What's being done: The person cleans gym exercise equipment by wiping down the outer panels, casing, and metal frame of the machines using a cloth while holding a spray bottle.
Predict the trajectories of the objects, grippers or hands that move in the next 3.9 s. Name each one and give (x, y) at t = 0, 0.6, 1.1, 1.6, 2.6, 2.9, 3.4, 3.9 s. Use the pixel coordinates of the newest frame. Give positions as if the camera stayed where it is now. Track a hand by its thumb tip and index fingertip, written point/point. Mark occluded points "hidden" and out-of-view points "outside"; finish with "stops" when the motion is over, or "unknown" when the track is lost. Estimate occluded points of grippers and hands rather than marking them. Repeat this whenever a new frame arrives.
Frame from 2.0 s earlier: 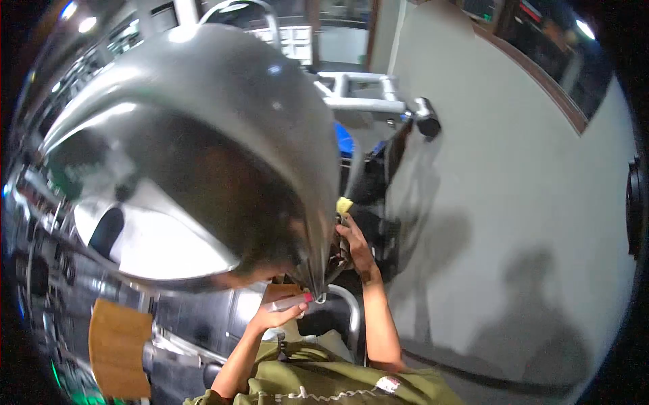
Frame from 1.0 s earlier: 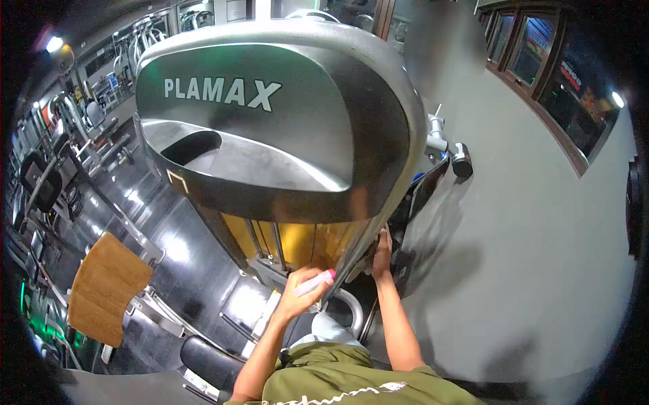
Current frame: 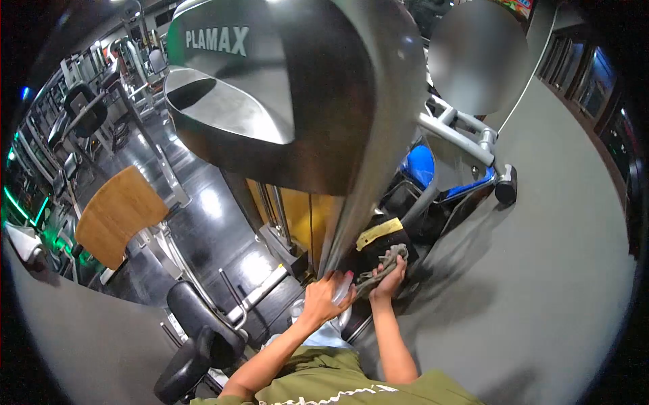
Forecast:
clear spray bottle with pink nozzle: (343, 290) (330, 286) (289, 314) (282, 316) (278, 313) (278, 314) (275, 309) (284, 302)
grey-green cleaning cloth: (385, 265) (374, 275) (347, 266) (345, 267) (329, 281) (338, 272) (325, 279) (334, 284)
left hand: (350, 286)/(343, 277) (341, 280)/(332, 277) (303, 294)/(299, 301) (293, 296)/(291, 304) (288, 295)/(287, 300) (287, 296)/(287, 302) (283, 289)/(282, 297) (293, 285)/(293, 291)
right hand: (401, 254)/(396, 248) (384, 265)/(380, 264) (347, 260)/(351, 255) (346, 260)/(351, 259) (329, 273)/(340, 273) (331, 271)/(339, 265) (322, 278)/(319, 270) (331, 280)/(332, 272)

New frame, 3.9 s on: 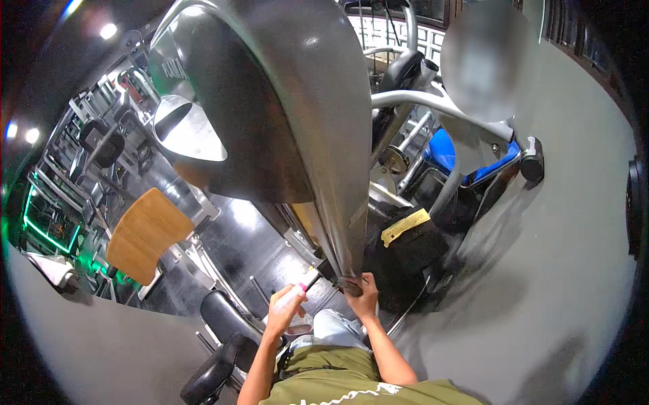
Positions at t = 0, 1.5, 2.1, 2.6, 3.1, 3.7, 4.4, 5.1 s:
clear spray bottle with pink nozzle: (294, 309) (319, 282) (318, 277) (319, 274) (320, 276) (323, 275) (321, 278) (294, 272)
grey-green cleaning cloth: (351, 287) (371, 244) (373, 241) (375, 224) (368, 237) (351, 265) (343, 261) (351, 238)
left hand: (302, 291)/(303, 297) (330, 272)/(333, 268) (325, 265)/(329, 267) (322, 262)/(325, 266) (319, 264)/(323, 262) (317, 260)/(325, 261) (315, 262)/(325, 259) (305, 267)/(305, 263)
right hand: (348, 282)/(348, 274) (376, 232)/(370, 221) (370, 240)/(371, 234) (367, 228)/(368, 219) (356, 241)/(371, 231) (345, 263)/(341, 255) (343, 261)/(335, 250) (346, 240)/(340, 238)

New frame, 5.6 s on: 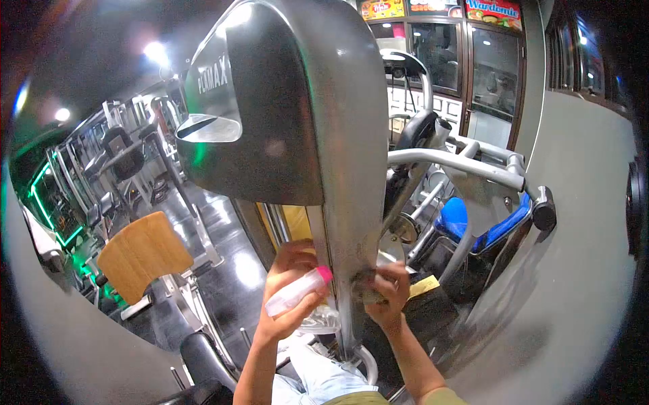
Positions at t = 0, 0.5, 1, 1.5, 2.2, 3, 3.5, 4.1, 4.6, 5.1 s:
clear spray bottle with pink nozzle: (304, 300) (312, 301) (308, 306) (289, 281) (287, 261) (258, 293) (239, 272) (249, 228) (237, 224) (195, 163)
grey-green cleaning cloth: (367, 288) (377, 286) (388, 236) (402, 176) (389, 175) (329, 242) (324, 190) (386, 167) (414, 91) (423, 97)
left hand: (321, 293)/(322, 285) (328, 295)/(326, 290) (328, 302)/(320, 286) (313, 259)/(305, 269) (311, 221)/(307, 242) (273, 253)/(277, 267) (244, 216)/(261, 228) (265, 159)/(281, 170) (252, 177)/(268, 198) (223, 120)/(240, 150)
right hand: (362, 278)/(369, 267) (365, 282)/(376, 269) (384, 232)/(377, 227) (382, 180)/(393, 157) (369, 188)/(389, 149) (339, 241)/(330, 218) (336, 193)/(321, 173) (369, 173)/(383, 145) (394, 88)/(407, 74) (413, 95)/(429, 88)

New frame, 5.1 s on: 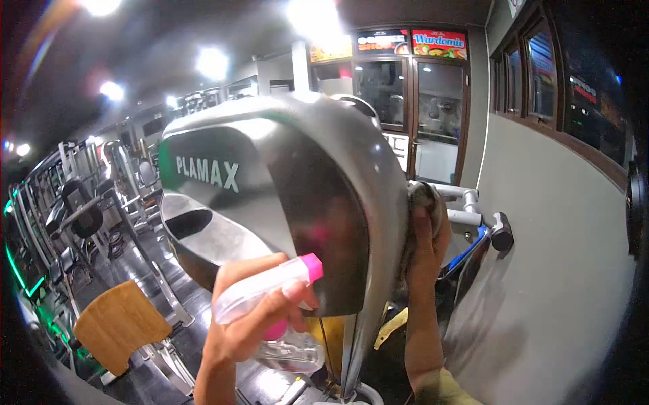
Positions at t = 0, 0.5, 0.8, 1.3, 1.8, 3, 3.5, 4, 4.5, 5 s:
clear spray bottle with pink nozzle: (274, 320) (275, 252) (282, 235) (270, 263) (273, 294) (203, 290) (197, 289) (204, 291) (206, 294) (209, 296)
grey-green cleaning cloth: (422, 208) (418, 246) (421, 204) (409, 204) (379, 163) (365, 216) (266, 168) (361, 253) (337, 326) (340, 332)
left hand: (300, 284)/(306, 297) (328, 211)/(292, 249) (337, 187)/(300, 236) (298, 193)/(308, 241) (263, 235)/(309, 268) (205, 223)/(243, 266) (202, 217)/(236, 263) (209, 234)/(243, 273) (208, 242)/(242, 278) (209, 247)/(245, 277)
right hand: (418, 213)/(423, 193) (408, 242)/(413, 231) (405, 199)/(413, 185) (386, 212)/(397, 178) (361, 189)/(365, 135) (347, 227)/(335, 174) (271, 185)/(258, 138) (356, 254)/(350, 216) (337, 320)/(339, 306) (335, 321)/(346, 312)

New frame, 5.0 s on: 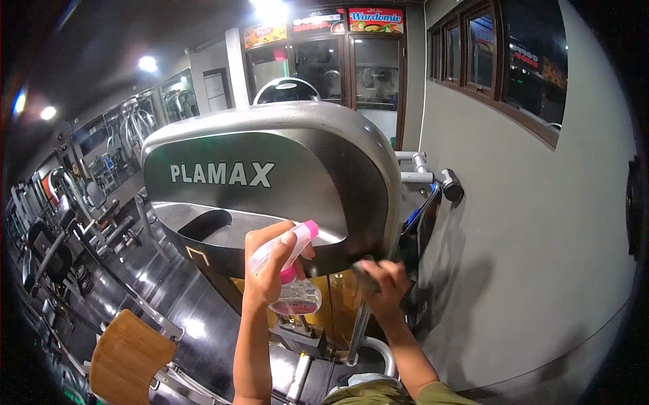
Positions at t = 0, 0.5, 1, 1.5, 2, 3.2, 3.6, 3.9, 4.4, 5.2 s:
clear spray bottle with pink nozzle: (290, 272) (277, 295) (226, 347) (209, 364) (217, 324) (191, 247) (168, 197) (164, 174) (173, 167) (188, 137)
grey-green cleaning cloth: (366, 276) (332, 281) (331, 275) (341, 255) (346, 250) (313, 214) (284, 208) (302, 171) (337, 189) (336, 139)
left hand: (291, 231)/(308, 250) (270, 259)/(290, 269) (207, 319)/(235, 322) (195, 336)/(220, 341) (217, 278)/(236, 296) (207, 196)/(226, 218) (194, 146)/(202, 183) (196, 126)/(194, 165) (202, 128)/(214, 129) (224, 91)/(246, 81)
right hand: (359, 270)/(367, 260) (334, 284)/(331, 268) (333, 281)/(323, 259) (335, 264)/(332, 241) (338, 257)/(342, 236) (333, 209)/(315, 198) (294, 209)/(288, 201) (329, 183)/(288, 152) (343, 192)/(326, 161) (337, 153)/(327, 117)

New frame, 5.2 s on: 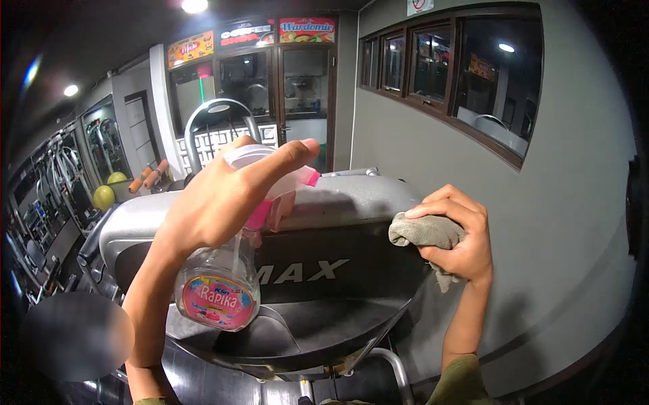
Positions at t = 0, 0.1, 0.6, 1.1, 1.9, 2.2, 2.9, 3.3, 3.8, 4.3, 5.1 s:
clear spray bottle with pink nozzle: (228, 253) (225, 251) (200, 247) (183, 254) (151, 262) (158, 267) (157, 320) (175, 346) (186, 352) (188, 353) (192, 356)
grey-green cleaning cloth: (426, 233) (423, 224) (392, 175) (321, 170) (281, 181) (320, 192) (283, 248) (350, 269) (341, 288) (304, 302) (350, 314)
left hand: (287, 180)/(298, 153) (281, 174)/(299, 150) (202, 142)/(224, 165) (195, 167)/(218, 170) (151, 158)/(178, 189) (148, 167)/(184, 203) (139, 243)/(174, 253) (155, 283)/(196, 305) (181, 299)/(215, 326) (185, 307)/(218, 328) (185, 309)/(216, 329)
right hand: (422, 242)/(415, 211) (419, 232)/(409, 201) (377, 179)/(372, 164) (321, 175)/(314, 158) (287, 190)/(271, 171) (326, 207)/(298, 179) (316, 250)/(273, 232) (354, 268)/(326, 255) (350, 288)/(324, 275) (329, 302)/(293, 292) (341, 323)/(343, 304)

